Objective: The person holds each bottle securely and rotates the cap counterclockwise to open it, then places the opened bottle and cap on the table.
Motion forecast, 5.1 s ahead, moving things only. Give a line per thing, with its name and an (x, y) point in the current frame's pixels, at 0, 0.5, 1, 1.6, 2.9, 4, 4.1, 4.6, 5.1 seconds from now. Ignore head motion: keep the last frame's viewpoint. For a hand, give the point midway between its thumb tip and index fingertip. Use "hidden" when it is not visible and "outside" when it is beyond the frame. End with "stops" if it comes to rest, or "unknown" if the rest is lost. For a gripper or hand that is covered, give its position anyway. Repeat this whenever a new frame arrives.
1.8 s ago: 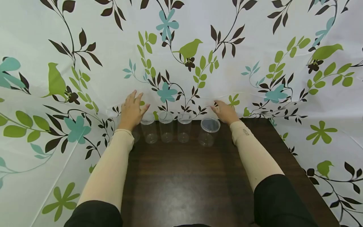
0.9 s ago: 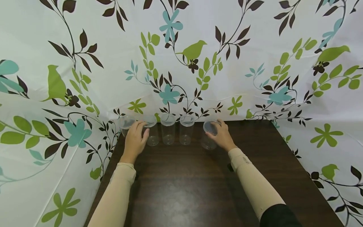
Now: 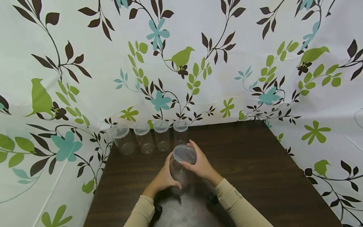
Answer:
clear plastic jar: (180, 168) (178, 169) (177, 177) (177, 176) (175, 177) (172, 178) (172, 176) (172, 172) (173, 177)
translucent round jar lid: (185, 154) (181, 156) (181, 159) (179, 159) (177, 158) (173, 159) (172, 157) (173, 155) (174, 159)
left hand: (177, 169) (176, 172) (174, 174) (175, 175) (174, 176) (170, 176) (168, 174) (168, 170) (170, 175)
right hand: (184, 152) (181, 155) (179, 160) (178, 162) (179, 160) (176, 156) (177, 154) (173, 157) (177, 157)

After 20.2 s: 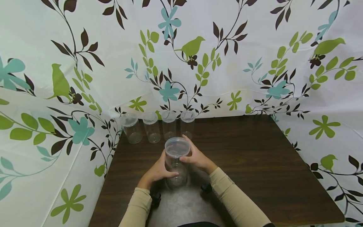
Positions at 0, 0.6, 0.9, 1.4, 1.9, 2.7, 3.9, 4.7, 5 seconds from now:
translucent round jar lid: (178, 147) (173, 144) (177, 147) (175, 145) (172, 145) (172, 145) (177, 147) (192, 136) (195, 135)
right hand: (179, 147) (178, 148) (178, 148) (181, 146) (178, 147) (179, 147) (178, 148) (194, 136) (197, 134)

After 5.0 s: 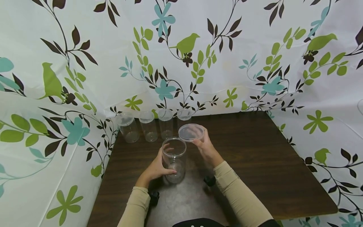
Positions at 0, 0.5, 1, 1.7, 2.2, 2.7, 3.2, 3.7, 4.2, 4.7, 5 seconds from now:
clear plastic jar: (174, 160) (175, 159) (177, 156) (181, 153) (184, 150) (192, 146) (201, 140) (204, 136) (206, 130) stops
translucent round jar lid: (191, 132) (201, 129) (206, 131) (209, 133) (213, 137) (219, 141) (222, 142) (223, 143) (223, 143) (224, 146) (224, 148)
left hand: (171, 159) (171, 159) (173, 156) (176, 153) (180, 150) (187, 146) (195, 141) (199, 136) (202, 132) stops
right hand: (194, 132) (204, 125) (208, 126) (208, 134) (211, 137) (217, 140) (220, 142) (221, 143) (221, 144) (223, 147) (223, 150)

